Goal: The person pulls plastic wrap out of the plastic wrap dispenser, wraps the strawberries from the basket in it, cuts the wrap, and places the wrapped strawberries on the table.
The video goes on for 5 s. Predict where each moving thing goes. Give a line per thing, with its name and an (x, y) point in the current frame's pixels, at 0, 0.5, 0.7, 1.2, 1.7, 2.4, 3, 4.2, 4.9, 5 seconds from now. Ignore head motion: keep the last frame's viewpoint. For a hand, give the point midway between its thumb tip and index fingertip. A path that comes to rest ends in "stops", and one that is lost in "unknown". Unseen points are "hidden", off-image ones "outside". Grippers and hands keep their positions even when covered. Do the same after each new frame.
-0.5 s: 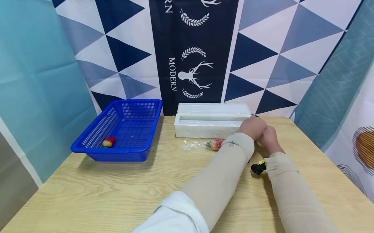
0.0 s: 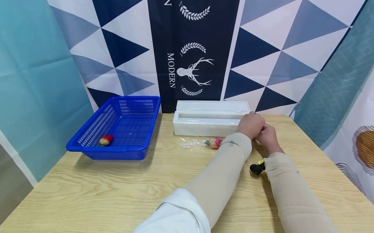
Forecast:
left hand: (265, 126) (260, 124) (258, 123) (252, 122) (248, 122) (244, 122) (239, 123) (229, 122) (225, 121) (225, 121)
right hand: (261, 130) (259, 124) stops

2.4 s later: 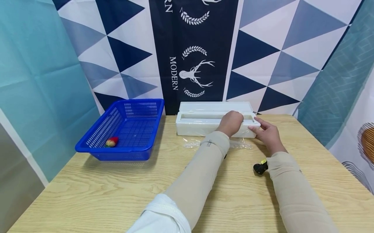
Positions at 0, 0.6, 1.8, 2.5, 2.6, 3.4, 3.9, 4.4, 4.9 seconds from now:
left hand: (246, 122) (241, 123) (231, 122) (227, 122) (227, 121) (224, 121) (223, 121) (218, 121) (213, 121)

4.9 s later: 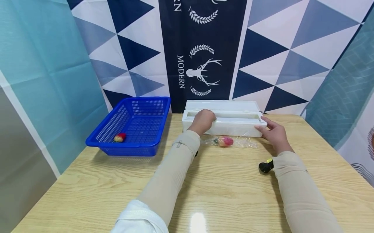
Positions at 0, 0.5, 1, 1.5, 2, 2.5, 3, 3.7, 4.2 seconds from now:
left hand: (219, 119) (216, 119) (213, 119) (212, 119) (209, 119) (208, 119) (207, 119) stops

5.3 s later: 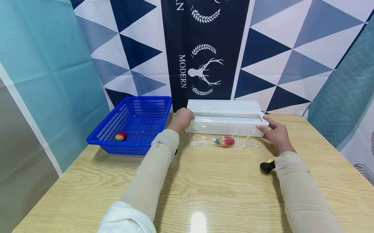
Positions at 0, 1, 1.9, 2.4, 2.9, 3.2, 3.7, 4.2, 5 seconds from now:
clear plastic wrap sheet: (226, 140) (226, 140) (226, 140) (227, 140) (227, 139) (228, 139) (230, 141) (229, 142) (237, 142)
left hand: (197, 118) (193, 118) (203, 118) (200, 121) (199, 125) (200, 133) (201, 145) (197, 147) (234, 134)
right hand: (268, 120) (267, 120) (268, 120) (269, 121) (269, 130) (270, 139) (267, 149) (271, 148) (273, 130)

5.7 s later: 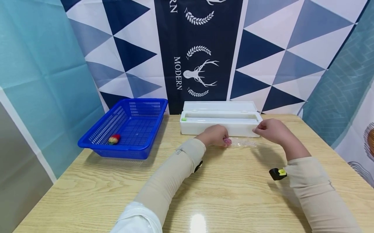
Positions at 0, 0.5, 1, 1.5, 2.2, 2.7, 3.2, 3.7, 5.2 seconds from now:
red strawberry: (226, 142) (222, 140) (220, 139) (223, 136) (226, 131) (228, 129) (224, 132) stops
clear plastic wrap sheet: (235, 142) (230, 142) (225, 140) (227, 136) (229, 130) (231, 128) (228, 131) (228, 131) (224, 133)
left hand: (232, 144) (228, 144) (225, 141) (228, 138) (233, 132) (235, 131) (232, 131) (233, 133) (227, 130)
right hand: (262, 132) (253, 133) (238, 135) (236, 135) (235, 136) (233, 132) (227, 129) stops

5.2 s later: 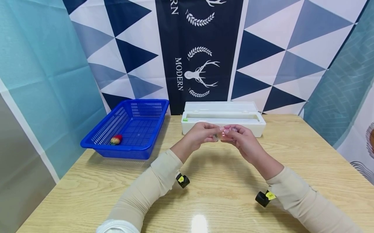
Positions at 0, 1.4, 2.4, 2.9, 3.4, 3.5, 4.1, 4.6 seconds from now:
red strawberry: (224, 134) (224, 133) (221, 135) (221, 136) (220, 143) (219, 144) (207, 141) hidden
clear plastic wrap sheet: (225, 133) (226, 133) (222, 135) (222, 136) (222, 143) (221, 144) (210, 141) hidden
left hand: (228, 130) (225, 129) (223, 133) (223, 134) (227, 145) (227, 146) (214, 145) (195, 137)
right hand: (230, 129) (236, 128) (235, 133) (236, 134) (231, 139) (230, 139) (231, 142) (243, 139)

